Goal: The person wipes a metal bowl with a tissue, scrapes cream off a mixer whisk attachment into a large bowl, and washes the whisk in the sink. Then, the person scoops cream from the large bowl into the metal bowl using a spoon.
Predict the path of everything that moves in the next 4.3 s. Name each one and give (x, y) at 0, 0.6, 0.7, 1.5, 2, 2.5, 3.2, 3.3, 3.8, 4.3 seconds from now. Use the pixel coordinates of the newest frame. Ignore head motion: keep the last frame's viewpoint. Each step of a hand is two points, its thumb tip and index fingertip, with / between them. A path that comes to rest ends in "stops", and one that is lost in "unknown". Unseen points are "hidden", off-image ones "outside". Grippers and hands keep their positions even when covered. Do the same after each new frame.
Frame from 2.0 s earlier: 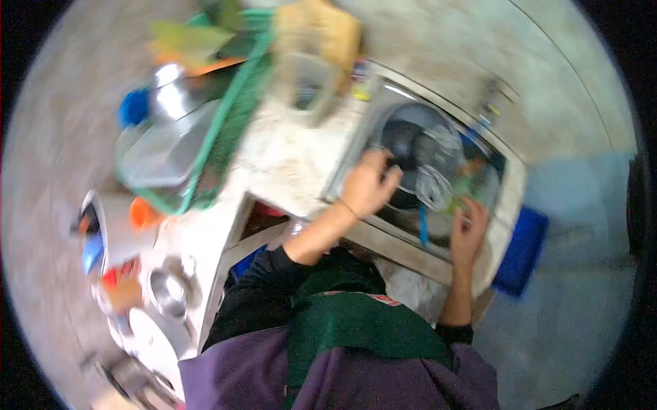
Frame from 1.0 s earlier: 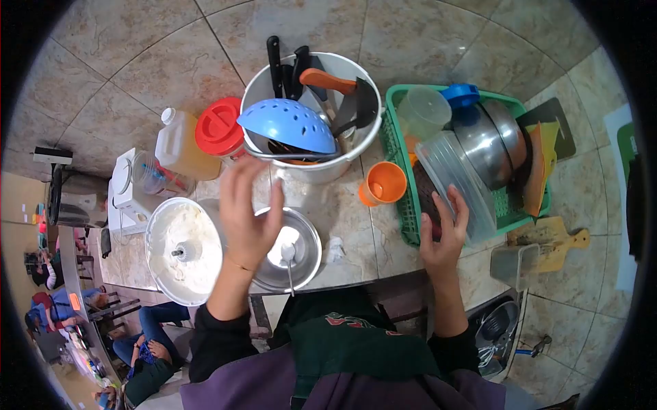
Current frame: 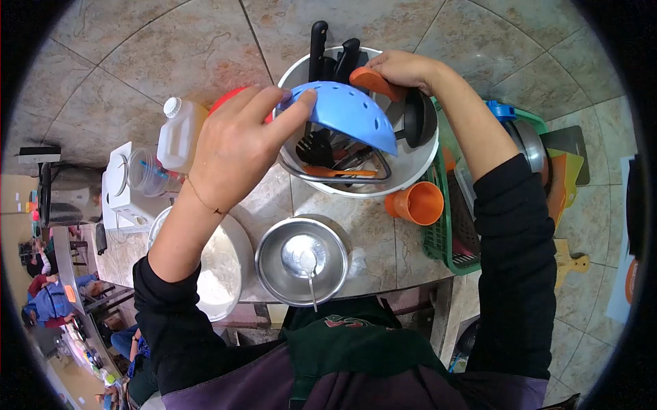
blue plastic colander: (342, 114) (350, 113) (350, 113) (338, 143) stops
dark gray spatula: hidden (364, 58) (365, 58) (383, 57) (408, 67) hidden hidden hidden hidden hidden
left hand: (285, 124)/(310, 99) (300, 108)/(315, 87) (294, 111)/(316, 93) (278, 155)/(303, 124) (296, 165)/(322, 130) (283, 231)/(316, 209) (122, 311)/(123, 302) (133, 305)/(138, 295) (158, 302)/(171, 296) (139, 276)/(153, 273)
right hand: (369, 78)/(363, 85) (377, 67)/(373, 70) (376, 64)/(373, 60) (394, 51)/(397, 51) (419, 68)/(418, 62) (506, 231)/(518, 216) (357, 335)/(353, 323) (348, 342)/(343, 331) (286, 338)/(280, 325) (238, 310)/(246, 291)

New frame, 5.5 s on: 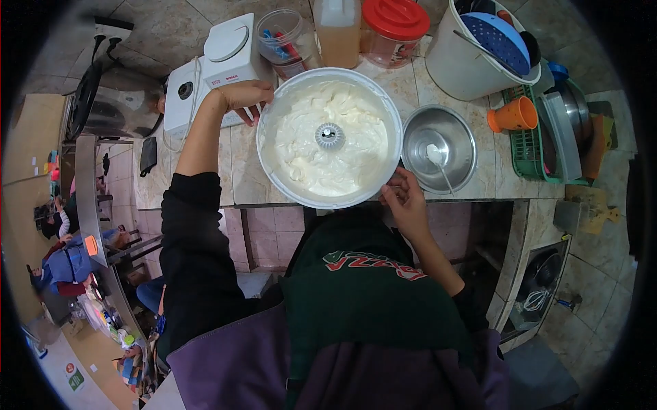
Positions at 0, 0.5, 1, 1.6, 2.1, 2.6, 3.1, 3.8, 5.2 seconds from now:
large white mixing bowl of cream: (330, 137) (330, 138) (330, 140) (336, 144) (338, 136) (347, 134) (360, 130) (355, 126) (306, 151)
metal spoon: (439, 164) (439, 164) (439, 164) (439, 164) (440, 158) (447, 154) (452, 153) (461, 151) (459, 133)
left hand: (274, 100)/(273, 103) (272, 112)/(268, 112) (270, 113)/(272, 111) (281, 107)/(271, 105) (294, 108)/(284, 100) (295, 106)/(284, 100) (326, 103)/(319, 91) (304, 97)/(296, 88) (252, 180)/(250, 176)
right hand: (384, 188)/(391, 168) (383, 188)/(392, 169) (385, 192)/(394, 172) (443, 182)/(450, 167) (449, 174)/(449, 175) (460, 167)/(460, 164) (462, 165)/(466, 162) (474, 169)/(476, 164) (477, 153)/(475, 149)

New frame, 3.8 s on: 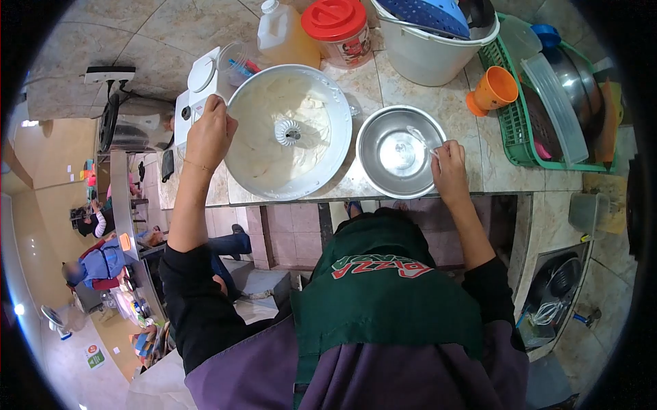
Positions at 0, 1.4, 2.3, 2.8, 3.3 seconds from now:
large white mixing bowl of cream: (286, 131) (280, 156) stops
small metal bowl: (401, 152) (390, 132) stops
metal spoon: (422, 140) (410, 121) (309, 154) (300, 141) (307, 152)
left hand: (230, 119)/(223, 113) (231, 183)/(232, 180) (229, 173)/(232, 169) stops
right hand: (435, 158)/(436, 151) (427, 139)/(427, 135) (339, 169)/(330, 156) (330, 164)/(318, 152) (336, 167)/(325, 155)

